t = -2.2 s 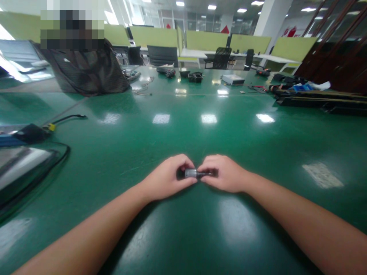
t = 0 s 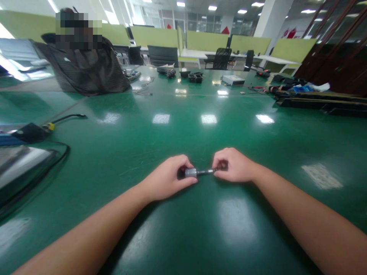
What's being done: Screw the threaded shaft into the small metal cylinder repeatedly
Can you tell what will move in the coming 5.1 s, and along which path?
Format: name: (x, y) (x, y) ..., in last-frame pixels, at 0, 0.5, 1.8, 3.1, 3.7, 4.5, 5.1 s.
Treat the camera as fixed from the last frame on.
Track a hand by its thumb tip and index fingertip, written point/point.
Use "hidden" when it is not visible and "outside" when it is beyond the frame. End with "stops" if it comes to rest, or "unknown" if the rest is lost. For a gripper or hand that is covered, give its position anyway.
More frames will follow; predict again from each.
small threaded metal piece: (215, 170) (214, 172) (205, 174) (214, 173) (216, 172) (204, 174) (205, 174)
right hand: (217, 174)/(216, 173) (214, 176)/(214, 175) (204, 179)/(201, 177) (216, 178)/(215, 176) (217, 177)/(218, 176) (204, 180)/(200, 177) (203, 180)/(201, 177)

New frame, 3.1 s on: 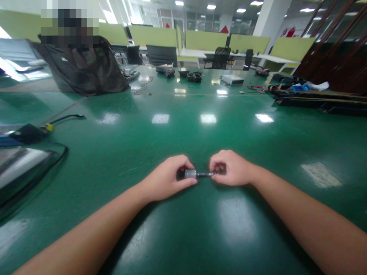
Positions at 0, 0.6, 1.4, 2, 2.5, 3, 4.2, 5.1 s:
small threaded metal piece: (213, 173) (216, 172) (203, 174) (204, 174) (204, 174) (203, 175) (208, 173) (208, 172)
right hand: (215, 178)/(215, 176) (216, 177)/(217, 176) (203, 180)/(199, 177) (202, 180)/(200, 178) (203, 180)/(200, 178) (203, 180)/(200, 178) (206, 180)/(207, 177) (207, 179)/(207, 176)

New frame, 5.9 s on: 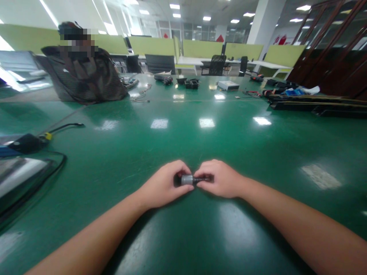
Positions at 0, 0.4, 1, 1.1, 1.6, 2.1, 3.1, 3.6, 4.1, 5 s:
small threaded metal piece: (200, 180) (200, 180) (200, 181) (201, 181) (201, 181) (203, 181) (213, 175) (207, 177) (201, 178) (201, 180)
right hand: (199, 185)/(195, 182) (199, 185)/(196, 183) (202, 185)/(197, 184) (203, 185)/(197, 185) (202, 186)/(199, 184) (202, 186)/(202, 183) (216, 178)/(215, 177) (206, 182)/(206, 180) (202, 183)/(197, 180) (201, 184)/(197, 183)

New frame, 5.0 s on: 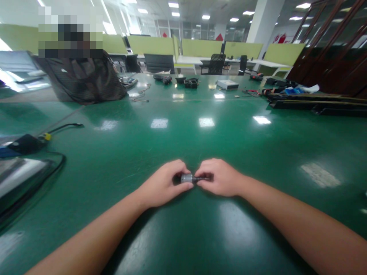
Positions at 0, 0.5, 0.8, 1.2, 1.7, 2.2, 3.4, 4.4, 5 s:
small threaded metal piece: (200, 179) (200, 179) (201, 179) (203, 178) (212, 176) (199, 180) (199, 180) (203, 180) (215, 174)
right hand: (200, 184)/(197, 182) (202, 184)/(198, 182) (200, 184)/(199, 182) (203, 183)/(203, 181) (215, 180)/(214, 180) (198, 185)/(195, 182) (199, 185)/(197, 183) (201, 185)/(203, 182) (215, 179)/(216, 178)

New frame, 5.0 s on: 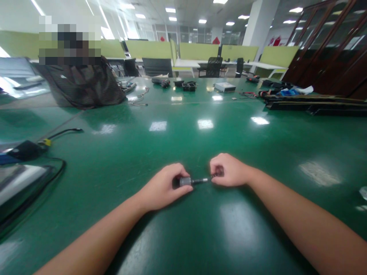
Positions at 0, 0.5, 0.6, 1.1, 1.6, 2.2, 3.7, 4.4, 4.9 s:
small threaded metal piece: (213, 176) (209, 178) (202, 180) (199, 180) (200, 180) (202, 180) (203, 179) (200, 180) (200, 180)
right hand: (213, 181)/(214, 179) (208, 184)/(209, 182) (201, 185)/(203, 183) (199, 185)/(196, 181) (200, 185)/(197, 183) (200, 186)/(201, 183) (203, 185)/(203, 182) (200, 186)/(196, 182) (200, 186)/(195, 183)

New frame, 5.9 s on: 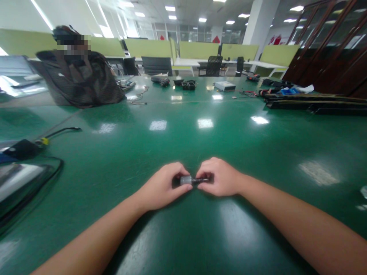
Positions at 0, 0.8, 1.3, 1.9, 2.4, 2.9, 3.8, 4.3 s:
small threaded metal piece: (200, 180) (203, 179) (206, 177) (209, 177) (198, 179) stops
right hand: (199, 187)/(199, 183) (202, 183)/(202, 181) (207, 182)/(207, 180) (208, 183)/(209, 180) (199, 185)/(194, 182) (199, 186)/(194, 182) (200, 185)/(195, 183) (202, 185)/(198, 184)

